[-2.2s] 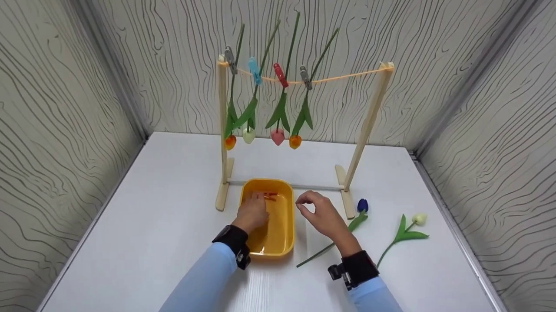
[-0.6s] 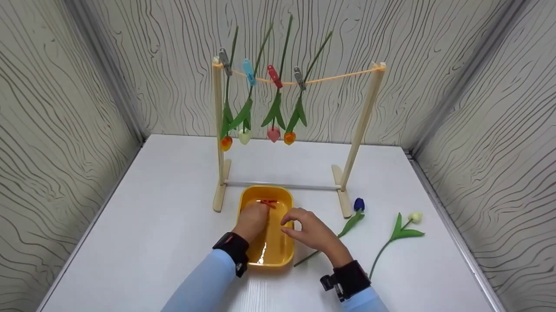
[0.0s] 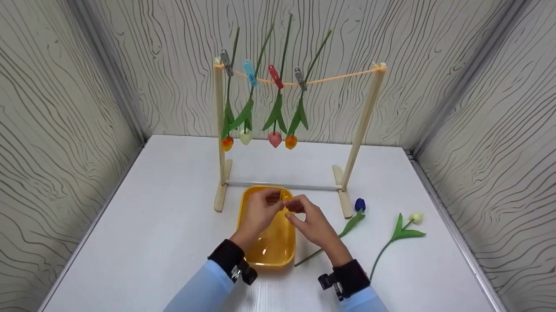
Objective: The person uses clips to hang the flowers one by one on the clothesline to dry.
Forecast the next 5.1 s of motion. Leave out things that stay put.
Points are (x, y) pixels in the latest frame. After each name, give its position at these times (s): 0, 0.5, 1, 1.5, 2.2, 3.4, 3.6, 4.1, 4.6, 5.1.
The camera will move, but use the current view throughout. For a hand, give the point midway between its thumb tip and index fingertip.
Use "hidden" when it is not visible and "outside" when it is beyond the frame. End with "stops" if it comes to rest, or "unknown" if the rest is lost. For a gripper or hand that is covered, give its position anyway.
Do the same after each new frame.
yellow clip: (284, 197) (291, 194) (295, 192) (297, 191) (298, 191) (291, 184) (289, 182) (288, 184) (283, 179) (285, 175)
blue tulip: (341, 236) (341, 236) (341, 236) (341, 236) (341, 236) (341, 236) (341, 236) (338, 234) (346, 215) (344, 189)
left hand: (293, 205) (300, 202) (302, 201) (303, 199) (304, 199) (299, 188) (298, 186) (297, 187) (291, 182) (293, 175)
right hand: (293, 217) (295, 209) (299, 202) (301, 200) (302, 199) (317, 212) (335, 228) (339, 246) (348, 230) (344, 195)

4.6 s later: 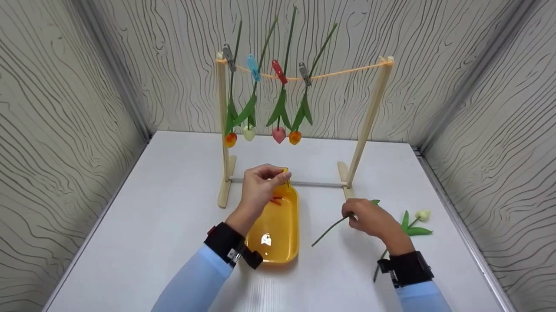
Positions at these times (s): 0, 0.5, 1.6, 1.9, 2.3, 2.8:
yellow clip: (287, 176) (288, 172) (331, 75) (329, 68) (329, 67) hidden
blue tulip: (351, 214) (348, 189) (339, 93) (337, 91) (337, 88) hidden
left hand: (295, 179) (297, 172) (338, 75) (335, 68) (335, 68) unknown
right hand: (353, 228) (349, 193) (343, 101) (339, 98) (338, 96) unknown

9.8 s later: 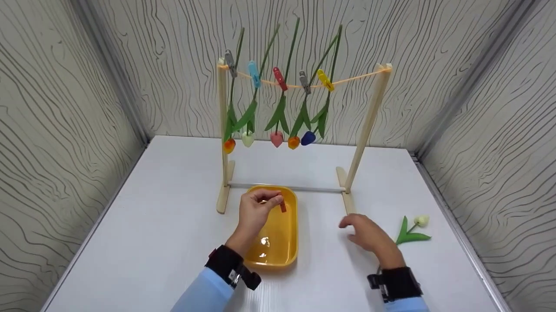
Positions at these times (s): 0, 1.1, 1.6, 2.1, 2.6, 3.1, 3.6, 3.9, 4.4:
red clip: (281, 203) (282, 205) (283, 204) (279, 200) (287, 190) (309, 155) (340, 94) (345, 77) hidden
white tulip: (397, 244) (350, 239) (351, 237) (347, 227) (343, 193) (349, 149) (355, 110) (354, 100) hidden
left hand: (290, 202) (289, 202) (289, 201) (285, 198) (293, 189) (315, 156) (344, 95) (349, 78) unknown
right hand: (351, 239) (334, 251) (349, 247) (343, 235) (347, 196) (355, 153) (361, 115) (360, 107) unknown

